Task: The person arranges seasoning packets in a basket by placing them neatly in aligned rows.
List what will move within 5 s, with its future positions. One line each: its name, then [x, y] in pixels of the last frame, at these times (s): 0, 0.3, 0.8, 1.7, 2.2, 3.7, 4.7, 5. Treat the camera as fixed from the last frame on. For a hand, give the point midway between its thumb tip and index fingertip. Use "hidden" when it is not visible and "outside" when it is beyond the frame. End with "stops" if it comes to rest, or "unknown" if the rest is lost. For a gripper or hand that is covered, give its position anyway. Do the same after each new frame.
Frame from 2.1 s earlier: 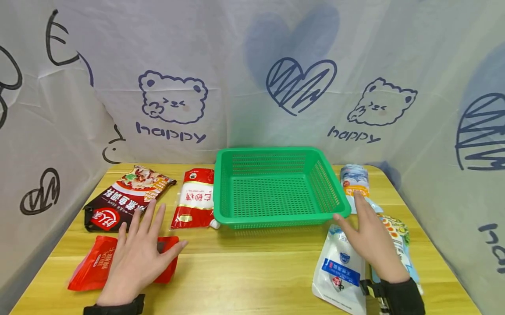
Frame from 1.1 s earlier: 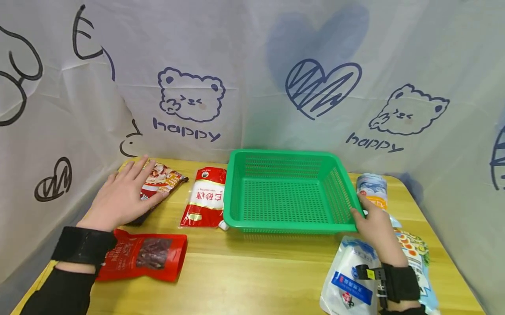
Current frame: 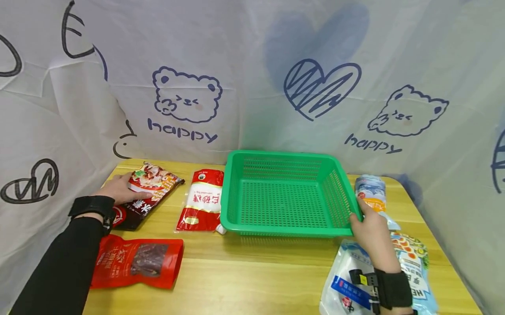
dark fish seasoning packet: [142, 194] [143, 192] [145, 192] [149, 182] [162, 178] [217, 212] [230, 230] [235, 231]
left hand: [145, 182] [144, 183] [145, 184] [147, 165] [156, 159] [213, 182] [237, 203] [241, 208]
right hand: [349, 202] [349, 202] [349, 201] [349, 202] [349, 201] [337, 188] [268, 198] [263, 205]

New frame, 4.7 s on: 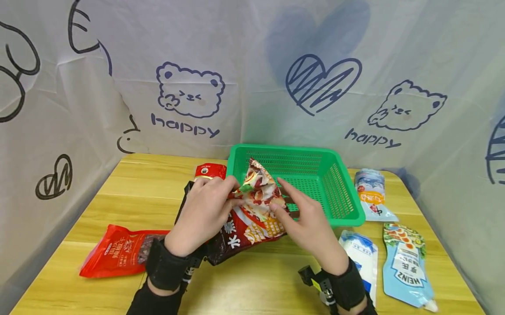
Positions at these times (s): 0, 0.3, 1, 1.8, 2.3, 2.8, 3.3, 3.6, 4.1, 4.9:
dark fish seasoning packet: [238, 215] [242, 216] [252, 202] [258, 188] [257, 189] [255, 198] [256, 211] [257, 216] [260, 216] [280, 182]
left hand: [241, 196] [244, 201] [238, 174] [223, 166] [223, 171] [227, 176] [236, 186] [242, 191] [245, 186] [245, 177]
right hand: [271, 190] [266, 198] [281, 190] [295, 182] [288, 185] [293, 180] [276, 199] [270, 205] [275, 205] [300, 185]

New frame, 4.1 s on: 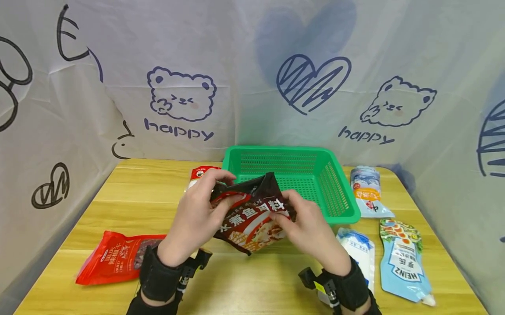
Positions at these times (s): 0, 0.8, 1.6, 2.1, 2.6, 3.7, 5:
dark fish seasoning packet: [254, 216] [272, 182] [269, 183] [272, 196] [273, 206] [322, 165] [336, 178]
left hand: [237, 187] [238, 177] [247, 183] [245, 190] [250, 196] [252, 200] [252, 217]
right hand: [269, 205] [293, 184] [289, 182] [297, 189] [293, 195] [341, 167] [349, 177]

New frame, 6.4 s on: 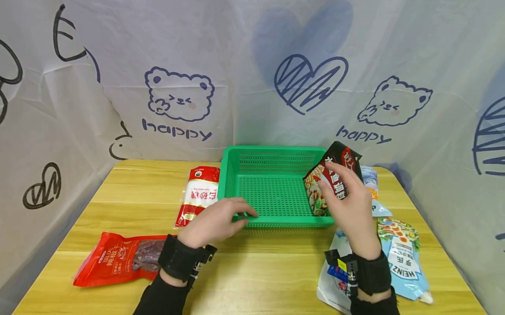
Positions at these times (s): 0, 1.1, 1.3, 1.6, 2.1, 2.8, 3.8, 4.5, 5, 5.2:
red and white sugar pouch: [200, 196] [200, 196] [200, 196] [200, 196] [200, 196] [206, 190] [203, 188] [192, 176] [188, 164] [186, 161]
left hand: [251, 217] [244, 211] [233, 189] [207, 168] [194, 171] [200, 184] [192, 175] [179, 164] [170, 155] [167, 152]
right hand: [318, 172] [260, 216] stops

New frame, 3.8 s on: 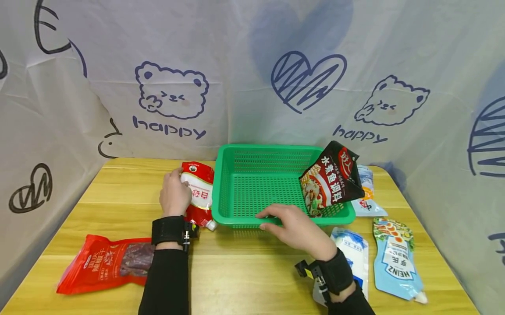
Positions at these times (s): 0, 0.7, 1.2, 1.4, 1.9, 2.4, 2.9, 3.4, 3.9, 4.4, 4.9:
red and white sugar pouch: [196, 194] [184, 184] [177, 176] [175, 175] [193, 175] hidden [250, 184] [269, 195] [274, 197] [279, 195] [289, 185]
left hand: [185, 175] [171, 164] [162, 154] [159, 152] [175, 146] [203, 146] [230, 153] [254, 162] [262, 168] [264, 167] [257, 167]

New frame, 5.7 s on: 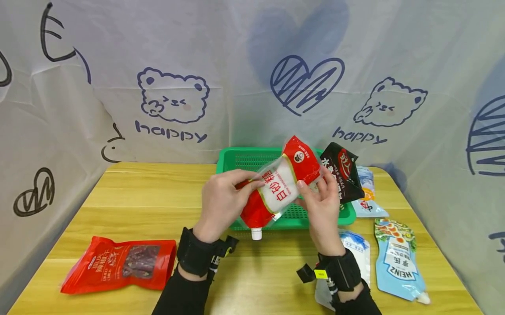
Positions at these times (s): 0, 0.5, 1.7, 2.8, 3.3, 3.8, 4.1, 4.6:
red and white sugar pouch: [279, 185] [272, 196] [271, 194] [271, 178] [269, 180] [267, 185] stops
left hand: [261, 179] [259, 186] [246, 167] [243, 171] [242, 170] [247, 174] stops
right hand: [306, 172] [301, 175] [303, 177] [303, 175] [303, 173] [289, 182] [280, 189] [279, 190]

